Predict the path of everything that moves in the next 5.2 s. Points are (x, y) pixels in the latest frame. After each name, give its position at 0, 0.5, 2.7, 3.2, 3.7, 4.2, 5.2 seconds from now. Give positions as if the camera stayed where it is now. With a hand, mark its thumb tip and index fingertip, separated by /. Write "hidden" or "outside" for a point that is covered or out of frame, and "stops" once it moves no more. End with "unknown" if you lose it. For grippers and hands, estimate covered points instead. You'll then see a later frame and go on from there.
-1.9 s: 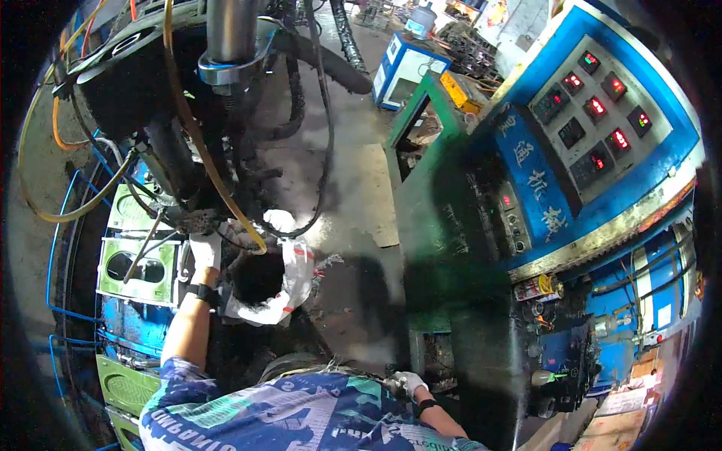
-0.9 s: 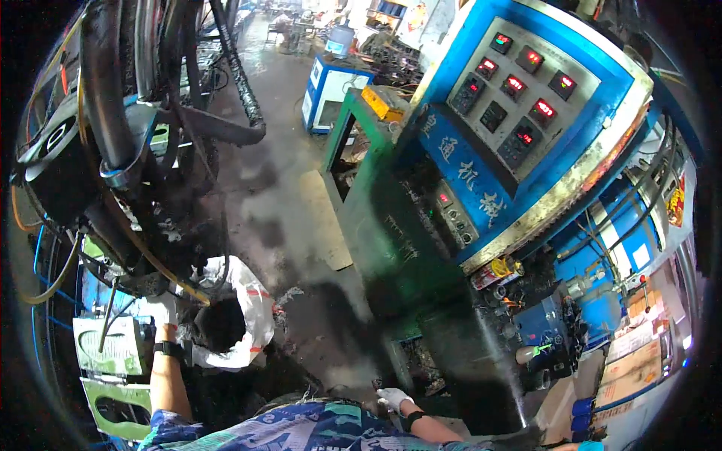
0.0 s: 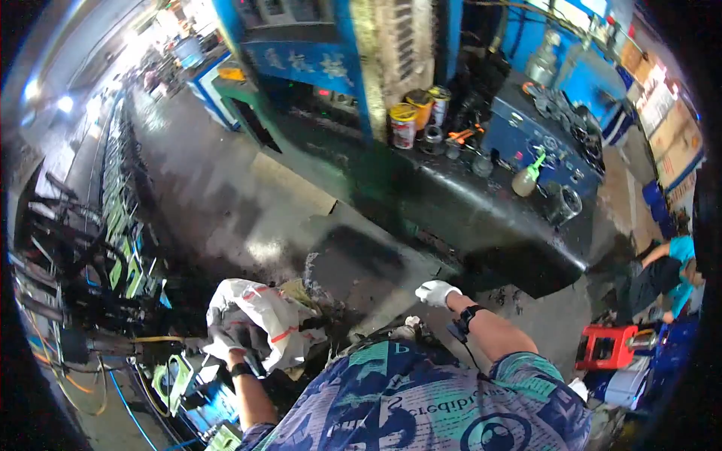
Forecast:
black-handled metal scissors: hidden hidden hidden (435, 116) (489, 176) (536, 214) (541, 218)
round black metal nozzle cap: (482, 166) (482, 166) (482, 166) (482, 166) (482, 166) (479, 169) (543, 200)
left hand: (210, 321)/(208, 324) (399, 220)/(398, 219) (480, 122)/(477, 124) (443, 135)/(438, 133) (452, 189)/(451, 186) (476, 183)/(478, 162) (530, 174)/(530, 180)
right hand: (424, 299)/(423, 296) (475, 270)/(472, 271) (508, 226)/(503, 226) (493, 197)/(487, 194) (483, 176)/(472, 166) (522, 220)/(515, 216) (540, 231)/(544, 236)

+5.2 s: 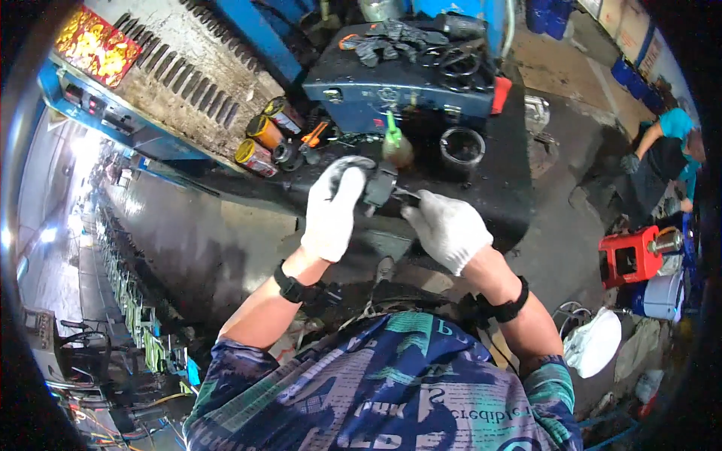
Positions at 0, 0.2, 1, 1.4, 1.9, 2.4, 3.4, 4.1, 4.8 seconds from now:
black-handled metal scissors: (411, 196) (424, 205) (557, 308) (619, 332) (649, 310) (671, 252) (646, 242) (615, 274) (625, 296)
round black metal nozzle cap: (379, 186) (395, 193) (577, 317) (641, 332) (661, 297) (682, 238) (644, 222) (619, 286) (616, 317)
left hand: (346, 164)/(363, 163) (362, 172)/(388, 166) (595, 312)/(602, 289) (656, 316)/(646, 330) (672, 277)/(666, 293) (686, 226)/(681, 228) (638, 201)/(642, 205) (613, 286)/(620, 276) (614, 315)/(621, 304)
right hand: (411, 214)/(427, 214) (421, 219)/(437, 215) (549, 315)/(533, 319) (616, 335)/(605, 337) (648, 315)/(642, 319) (668, 252)/(666, 257) (642, 236)/(644, 248) (617, 282)/(615, 275) (625, 301)/(621, 304)

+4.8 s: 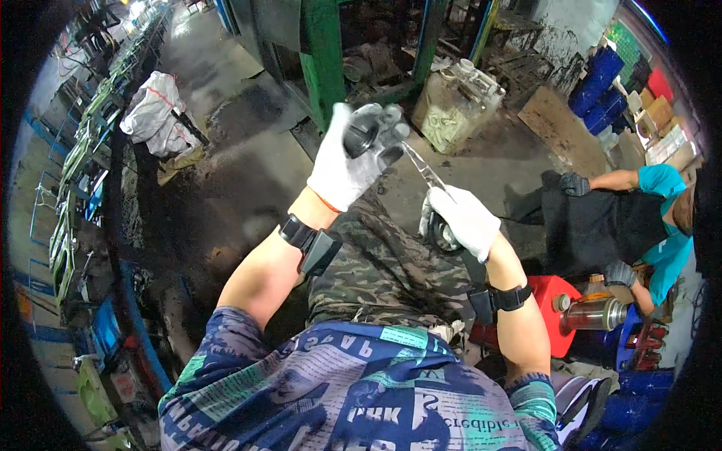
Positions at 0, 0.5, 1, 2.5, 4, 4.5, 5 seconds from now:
black-handled metal scissors: (435, 188) (438, 187) (407, 216) (399, 221) (421, 189) (409, 210) (438, 189)
round black metal nozzle cap: (361, 135) (389, 172) (385, 217) (377, 227) (397, 167) (386, 178) (332, 100)
left hand: (348, 110)/(381, 115) (400, 187)/(398, 169) (393, 224)/(381, 217) (388, 236)/(377, 230) (398, 178)/(400, 164) (385, 181)/(384, 174) (349, 110)/(346, 105)
right hand: (431, 193)/(429, 217) (444, 199)/(456, 202) (415, 223)/(428, 226) (425, 227)/(410, 221) (417, 200)/(425, 213) (398, 213)/(407, 234) (428, 193)/(423, 210)

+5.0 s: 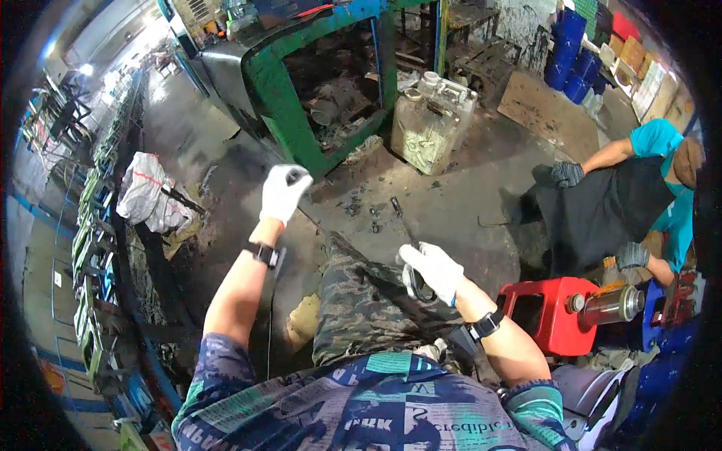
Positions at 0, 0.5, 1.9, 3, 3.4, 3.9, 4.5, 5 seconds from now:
black-handled metal scissors: (412, 246) (407, 226) (407, 193) (378, 172) (368, 181) (373, 161) (355, 158) (343, 137)
round black metal nozzle cap: (294, 177) (363, 228) (334, 167) (347, 166) (349, 182) (333, 169) (332, 152) (326, 126)
left hand: (313, 182)/(309, 177) (382, 234)/(390, 212) (357, 172)/(331, 124) (340, 149)/(363, 151) (359, 206)/(358, 163) (349, 194)/(345, 155) (345, 165)/(340, 128) (342, 138)/(328, 103)
right hand: (401, 253)/(401, 268) (400, 236)/(408, 239) (405, 205)/(403, 204) (379, 178)/(392, 176) (379, 186)/(390, 182) (390, 166)/(393, 157) (354, 160)/(370, 169) (332, 132)/(334, 155)

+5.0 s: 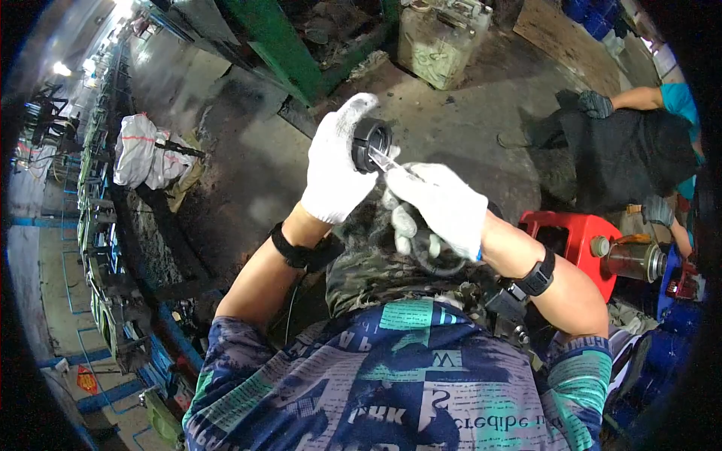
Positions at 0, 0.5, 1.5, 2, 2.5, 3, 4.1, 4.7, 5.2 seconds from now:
black-handled metal scissors: (404, 180) (382, 146) (344, 109) (326, 67) (323, 83) (304, 34) (267, 38) (262, 32) (247, 24)
round black metal nozzle cap: (370, 147) (363, 140) (327, 102) (307, 72) (300, 67) (268, 46) (258, 36) (255, 32) (240, 25)
left hand: (394, 161)/(367, 111) (379, 158)/(365, 109) (343, 120)/(330, 76) (323, 85)/(310, 50) (313, 76)/(308, 48) (288, 54)/(270, 25) (271, 47)/(253, 18) (264, 38)/(259, 18) (252, 33)/(240, 10)
right hand: (390, 177)/(395, 204) (385, 156)/(402, 160) (341, 116)/(358, 131) (333, 70)/(349, 71) (307, 79)/(317, 102) (298, 38)/(318, 44) (259, 41)/(268, 56) (254, 35)/(267, 42) (245, 25)/(253, 35)

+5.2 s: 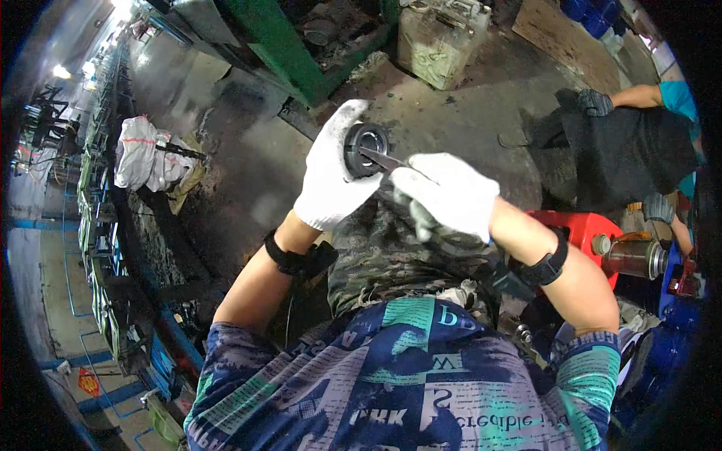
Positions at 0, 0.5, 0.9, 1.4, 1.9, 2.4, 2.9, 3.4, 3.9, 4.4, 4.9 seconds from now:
black-handled metal scissors: (395, 167) (375, 149) (368, 160) (333, 99) (320, 128) (306, 64) (287, 71) (263, 56) (250, 47) (228, 54) (228, 42)
round black metal nozzle cap: (365, 150) (353, 141) (340, 109) (311, 105) (306, 99) (268, 75) (273, 68) (242, 45) (240, 52) (222, 43) (214, 48)
left hand: (388, 170)/(364, 112) (373, 160)/(359, 114) (354, 123)/(339, 80) (331, 119)/(314, 80) (317, 110)/(304, 73) (289, 82)/(270, 49) (284, 78)/(276, 49) (263, 48)/(238, 25) (251, 61)/(242, 37) (237, 47)/(219, 28) (226, 52)/(217, 35)
right hand: (398, 176)/(408, 197) (375, 161)/(395, 160) (347, 130)/(349, 163) (344, 105)/(364, 101) (306, 113)/(312, 140) (306, 69)/(324, 74) (285, 75)/(302, 78) (256, 51)/(263, 70) (253, 48)/(269, 46) (224, 48)/(228, 62) (226, 42)/(242, 43)

